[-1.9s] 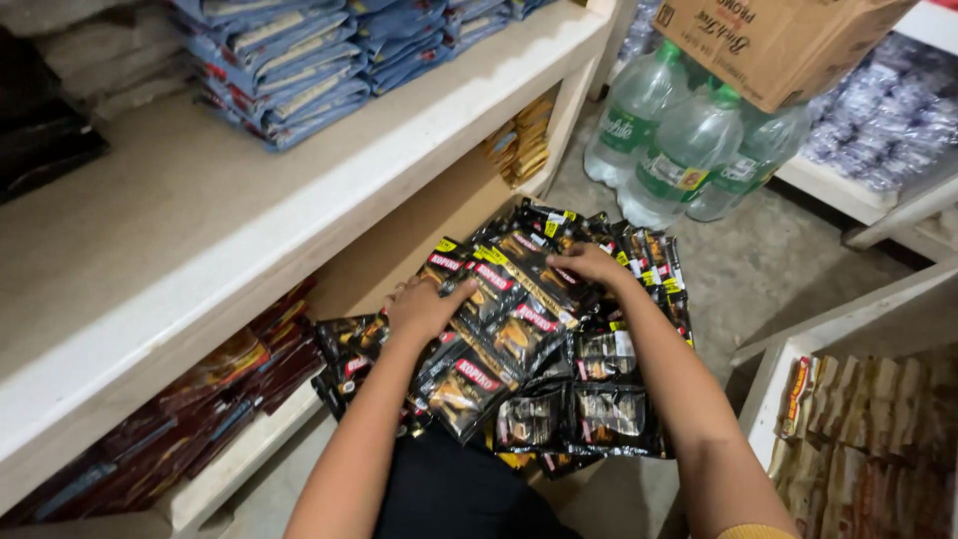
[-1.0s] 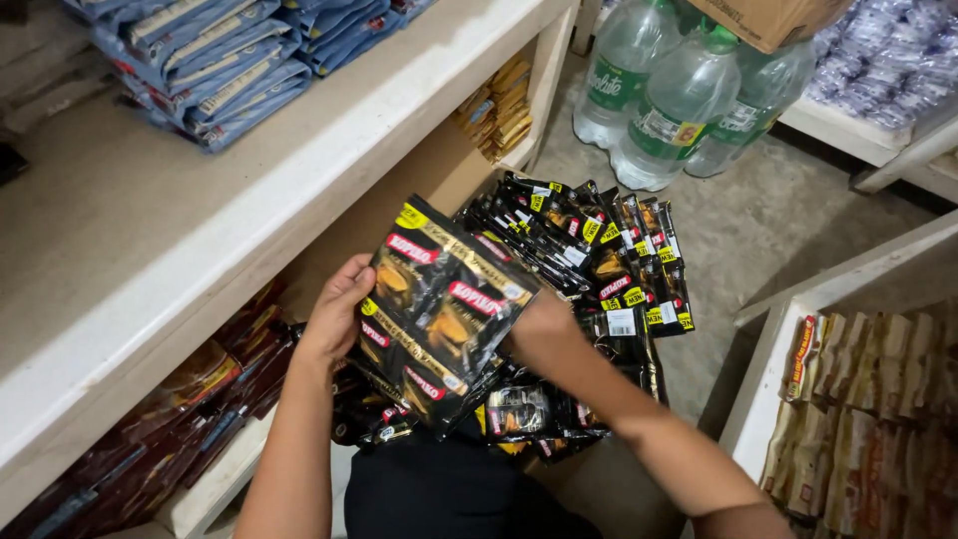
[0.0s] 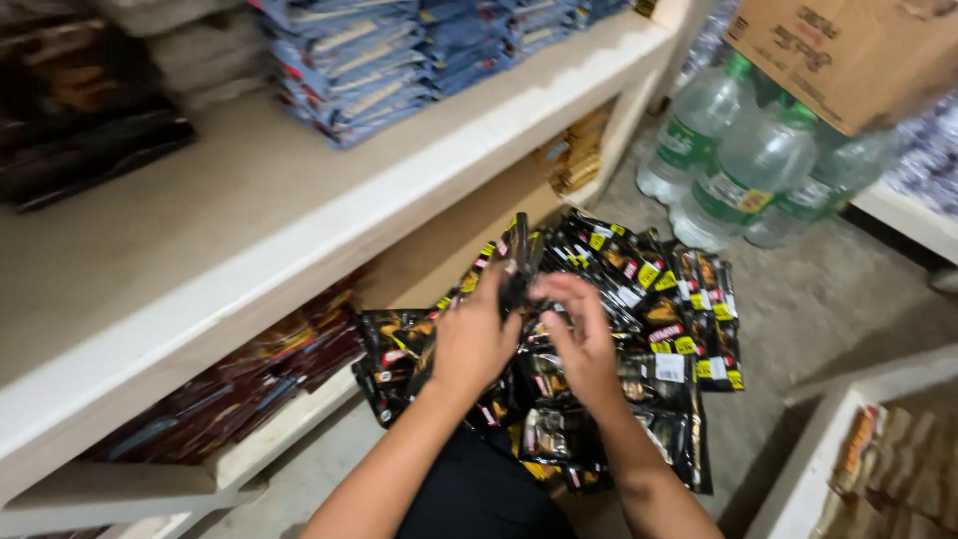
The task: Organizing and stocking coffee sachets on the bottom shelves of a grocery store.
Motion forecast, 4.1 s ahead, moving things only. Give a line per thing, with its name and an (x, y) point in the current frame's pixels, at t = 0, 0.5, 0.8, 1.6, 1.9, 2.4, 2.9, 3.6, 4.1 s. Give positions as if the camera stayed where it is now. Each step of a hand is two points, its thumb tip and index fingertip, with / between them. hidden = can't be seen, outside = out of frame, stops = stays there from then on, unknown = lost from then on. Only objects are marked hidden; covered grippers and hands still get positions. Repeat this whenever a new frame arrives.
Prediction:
black Kopiko coffee sachet strip: (513, 284) (461, 323) (368, 308) (91, 230) outside outside outside outside outside
left hand: (516, 321)/(502, 269) (431, 326)/(404, 286) (314, 367)/(239, 289) (10, 256)/outside outside outside outside outside outside
right hand: (549, 311)/(559, 278) (501, 299)/(515, 251) (431, 318)/(440, 247) (167, 214)/(201, 146) outside (64, 25)/(64, 2) (100, 83)/outside (67, 24)/(81, 19) (136, 65)/outside

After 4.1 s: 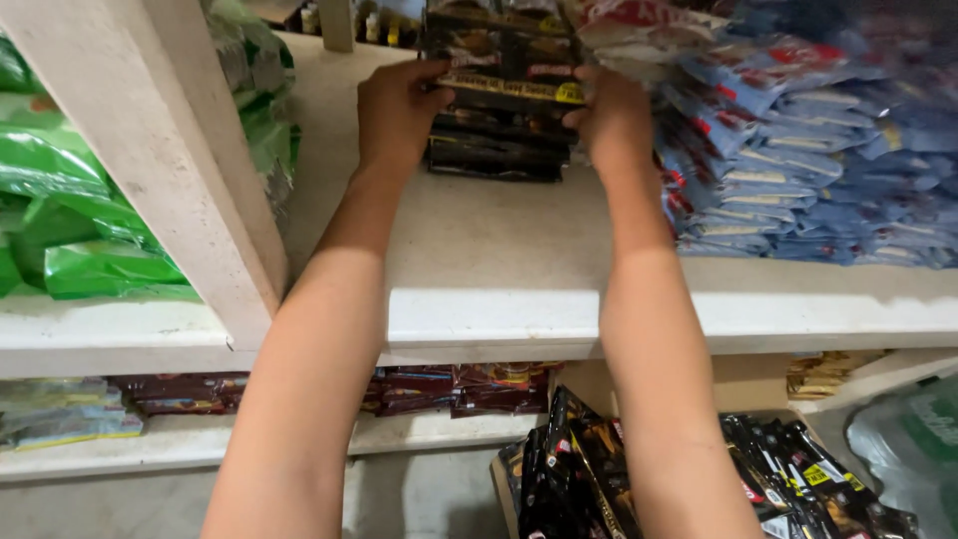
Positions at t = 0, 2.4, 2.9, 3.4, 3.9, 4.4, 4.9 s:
black Kopiko coffee sachet strip: hidden hidden hidden (666, 377) (603, 427) (644, 413) (738, 432)

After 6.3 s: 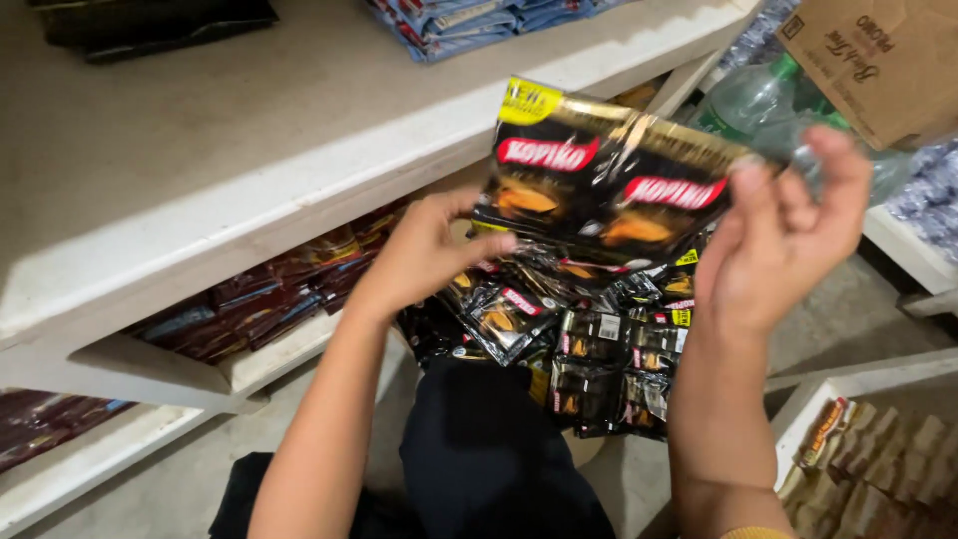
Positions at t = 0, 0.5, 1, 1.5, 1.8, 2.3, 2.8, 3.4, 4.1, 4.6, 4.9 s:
black Kopiko coffee sachet strip: (606, 187) (493, 270) (476, 284) (378, 216) (576, 208) (523, 294) (507, 287) (499, 283) (502, 301) stops
left hand: (511, 253)/(509, 187) (461, 183)/(446, 174) (422, 258)/(455, 209) (128, 280)/(129, 278) (338, 327)/(356, 272) (394, 310)/(400, 305) (380, 320)/(385, 303) (365, 318)/(372, 305) (366, 350)/(380, 335) (291, 342)/(341, 347) (306, 314)/(333, 305)
right hand: (746, 165)/(827, 123) (583, 293)/(610, 215) (499, 334)/(535, 222) (605, 217)/(599, 206) (851, 154)/(869, 136) (570, 365)/(595, 327) (653, 253)/(669, 244) (654, 272)/(657, 266) (638, 230)/(642, 239) (626, 241)/(629, 240) (619, 236)/(626, 250)

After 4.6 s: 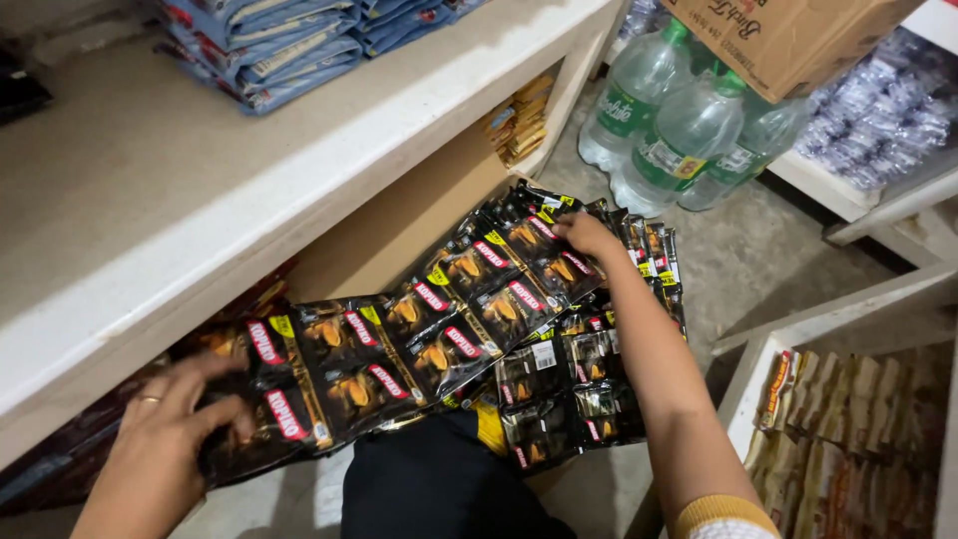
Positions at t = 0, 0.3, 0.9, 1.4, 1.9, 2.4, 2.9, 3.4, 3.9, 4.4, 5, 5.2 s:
black Kopiko coffee sachet strip: (434, 332) (433, 331) (448, 307) (540, 267) (482, 282) (520, 254) (455, 235) (423, 290) (442, 288) (461, 318) (387, 271) (160, 160)
left hand: (171, 462)/(236, 449) (183, 424)/(221, 399) (304, 382)/(287, 337) (404, 316)/(402, 304) (389, 320)/(385, 300) (381, 318)/(381, 303) (386, 311)/(378, 293) (394, 284)/(391, 281) (402, 307)/(390, 293) (440, 345)/(428, 292) (303, 283)/(234, 228) (26, 167)/outside
right hand: (555, 229)/(558, 227) (545, 227)/(556, 239) (584, 195)/(600, 186) (647, 159)/(663, 132) (566, 220)/(576, 187) (674, 160)/(675, 151) (469, 198)/(490, 162) (422, 295)/(431, 251) (503, 268)/(517, 244) (529, 248)/(509, 250) (418, 260)/(438, 193) (238, 131)/(259, 63)

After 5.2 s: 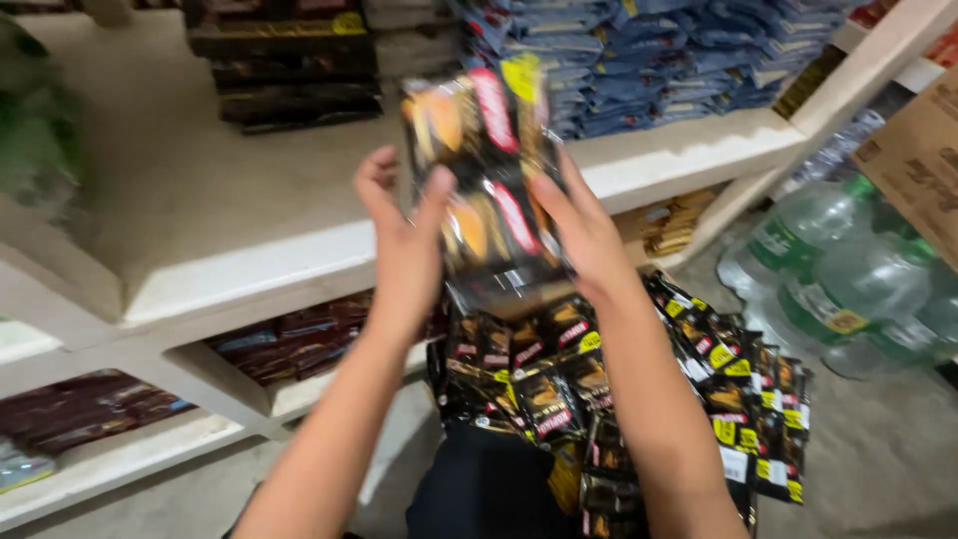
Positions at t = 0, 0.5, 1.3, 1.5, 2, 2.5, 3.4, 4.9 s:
black Kopiko coffee sachet strip: (482, 187) (430, 173) (444, 143) (441, 122) (434, 131) (427, 117) (418, 117) (457, 159)
black Kopiko coffee sachet strip: (617, 479) (617, 479) (617, 479) (617, 479) (617, 479) (617, 479) (617, 479) (685, 479)
left hand: (447, 173)/(387, 152) (387, 151)/(363, 121) (429, 155)/(388, 121) (419, 140)/(389, 112) (413, 144)/(388, 117) (410, 137)/(378, 109) (426, 165)/(408, 118) (616, 402)/(625, 360)
right hand: (531, 183)/(549, 146) (445, 242)/(452, 167) (479, 206)/(485, 148) (483, 174)/(482, 138) (495, 159)/(486, 141) (472, 158)/(481, 123) (431, 125)/(427, 103) (615, 441)/(627, 421)

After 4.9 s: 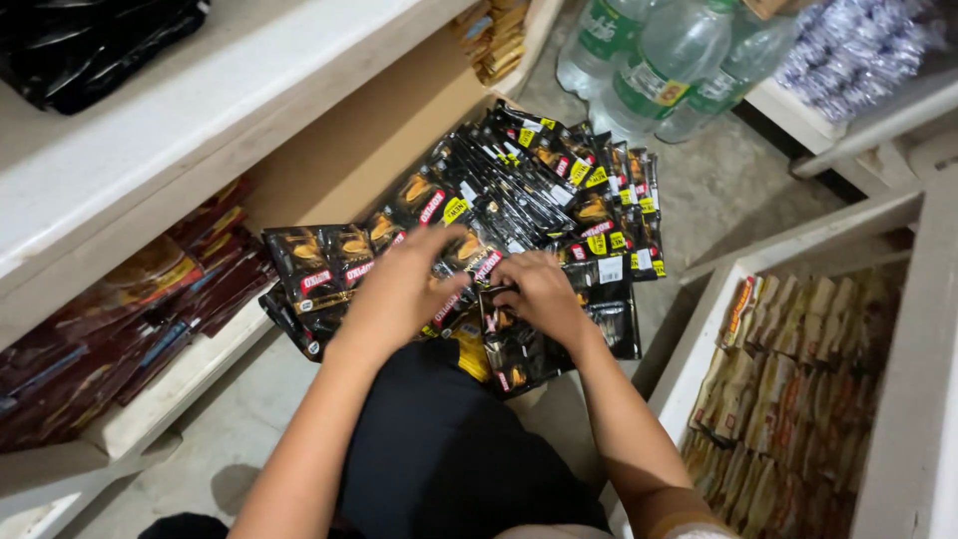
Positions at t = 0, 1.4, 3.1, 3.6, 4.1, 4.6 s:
black Kopiko coffee sachet strip: (561, 322) (437, 258) (381, 148) (405, 208) (337, 244) (391, 272)
left hand: (465, 282)/(463, 229) (363, 223)/(344, 203) (434, 247)/(362, 145) (387, 193)/(354, 155) (342, 172)/(166, 140) (178, 240)/(165, 188)
right hand: (493, 308)/(499, 285) (521, 279)/(540, 240) outside outside (445, 94)/outside (450, 270)/(428, 137)

